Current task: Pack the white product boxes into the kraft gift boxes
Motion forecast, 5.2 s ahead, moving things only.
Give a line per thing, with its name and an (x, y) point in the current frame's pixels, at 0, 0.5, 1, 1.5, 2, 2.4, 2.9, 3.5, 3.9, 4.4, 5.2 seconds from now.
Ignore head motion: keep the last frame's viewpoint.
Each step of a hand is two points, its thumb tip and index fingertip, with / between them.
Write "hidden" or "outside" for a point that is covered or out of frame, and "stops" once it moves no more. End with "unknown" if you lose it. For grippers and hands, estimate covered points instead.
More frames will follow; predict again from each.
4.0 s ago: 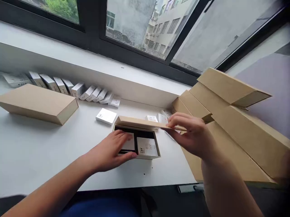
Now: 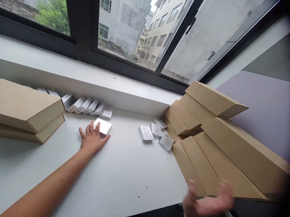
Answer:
white product box: (102, 127) (111, 132) (117, 122) (130, 133) (134, 139) (132, 136) (131, 139) (122, 134) (119, 134) stops
white product box: (146, 133) (144, 132) (141, 131) (141, 133) (138, 130) (138, 131) (130, 133) (120, 124) (118, 123) (116, 122) (115, 124)
white product box: (166, 142) (166, 142) (166, 142) (166, 142) (166, 142) (166, 142) (166, 142) (169, 145) (166, 139) (150, 133) (143, 135)
left hand: (108, 134)/(98, 124) (109, 141)/(107, 127) (108, 123)/(121, 128) (124, 147)/(123, 124) (129, 151)/(130, 130) (128, 147)/(127, 127) (129, 145)/(128, 131) (120, 130)/(112, 121) (118, 129)/(110, 121) stops
right hand: (188, 181)/(226, 184) (140, 136)/(149, 129) (147, 132)/(144, 128) (146, 137)/(138, 131) (142, 134)/(132, 135) (138, 143)/(131, 132) (133, 145)/(133, 133) (155, 132)/(163, 128) (152, 134)/(159, 132) (150, 135)/(156, 129) (139, 136)/(147, 133)

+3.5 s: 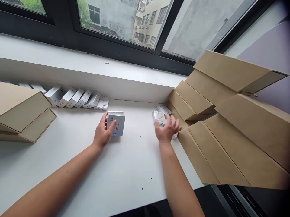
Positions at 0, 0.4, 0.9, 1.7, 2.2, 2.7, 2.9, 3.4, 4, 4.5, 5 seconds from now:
white product box: (116, 125) (113, 126) (113, 125) (113, 127) (111, 126) (112, 131) (116, 148) (116, 148) (116, 148) (116, 148) (122, 141)
white product box: (116, 114) (113, 113) (111, 113) (110, 115) (108, 114) (114, 116) (114, 123) (116, 124) (114, 126) stops
white product box: (174, 132) (170, 126) (151, 121) (144, 124) (141, 125) (140, 128) (140, 128) (140, 128) (143, 125) (144, 128) (143, 131)
white product box: (159, 118) (159, 118) (159, 118) (159, 118) (159, 118) (141, 108) (140, 110) (145, 121) (152, 123) (150, 124) (149, 127)
left hand: (116, 122)/(107, 112) (114, 120)/(104, 112) (113, 121)/(102, 111) (115, 121)/(103, 113) (114, 122)/(104, 114) (112, 118)/(109, 116) (112, 119)/(110, 116) (121, 129)/(113, 116) (122, 135)/(125, 122) (126, 163)/(133, 143) (124, 148)/(128, 131)
right hand: (157, 119)/(166, 115) (154, 122)/(163, 119) (152, 124)/(158, 116) (139, 125)/(149, 122) (138, 129)/(141, 122) (132, 110)/(147, 100) (133, 111)/(147, 99) (148, 132)/(136, 115) (147, 130)/(152, 112) (148, 132)/(151, 115) (147, 135)/(150, 116)

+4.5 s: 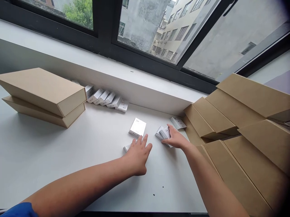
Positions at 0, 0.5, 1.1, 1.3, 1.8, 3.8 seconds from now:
white product box: (128, 148) (144, 142) (144, 125) (138, 120) (118, 131) (83, 134)
white product box: (138, 128) (138, 128) (146, 130) (139, 124) (120, 138) (86, 144)
white product box: (160, 135) (159, 138) (150, 157) (150, 159) (152, 155) (151, 155)
white product box: (165, 133) (164, 135) (155, 156) (155, 158) (158, 154) (158, 149)
left hand: (142, 165)/(149, 147) (142, 149)/(147, 134) (146, 131)/(143, 121) (144, 129)/(142, 119) (121, 142)/(127, 132) (91, 118)/(93, 119)
right hand: (163, 140)/(167, 124) (162, 143)/(166, 126) (158, 167)/(156, 140) (158, 169)/(156, 143) (157, 163)/(161, 140) (168, 125)/(164, 123)

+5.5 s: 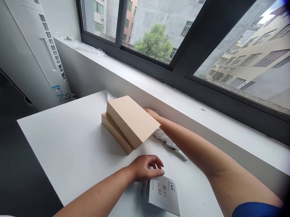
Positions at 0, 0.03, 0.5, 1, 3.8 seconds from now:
row of white product boxes: hidden hidden (185, 155) (213, 171) (213, 171)
pair of white product boxes: (111, 96) (111, 96) (111, 96) hidden (105, 97)
left hand: (164, 175)/(163, 169) (164, 175)/(163, 169) (164, 174)/(162, 168) (165, 172)/(163, 166) (118, 106)/(120, 104)

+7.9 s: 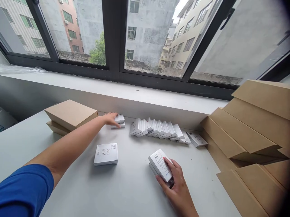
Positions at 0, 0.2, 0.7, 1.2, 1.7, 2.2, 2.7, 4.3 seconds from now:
white product box: (106, 163) (106, 163) (106, 163) (111, 158) (111, 158) (108, 164) (110, 163) (101, 169)
white product box: (154, 171) (154, 171) (154, 171) (154, 171) (154, 171) (154, 171) (147, 181) (152, 179)
white product box: (161, 165) (161, 165) (160, 167) (181, 168) (171, 171) (167, 171) (159, 169) (168, 176)
left hand: (119, 125)/(118, 115) (117, 129)/(118, 117) (118, 142)/(120, 123) (107, 160)/(109, 144) (108, 160)/(109, 144) (103, 164)/(110, 148) (106, 163)/(108, 149) (93, 167)/(107, 154)
right hand: (161, 174)/(165, 159) (161, 174)/(165, 159) (162, 177)/(164, 161) (182, 175)/(188, 171) (173, 170)/(180, 164) (163, 176)/(172, 162) (155, 175)/(168, 163) (162, 185)/(169, 168)

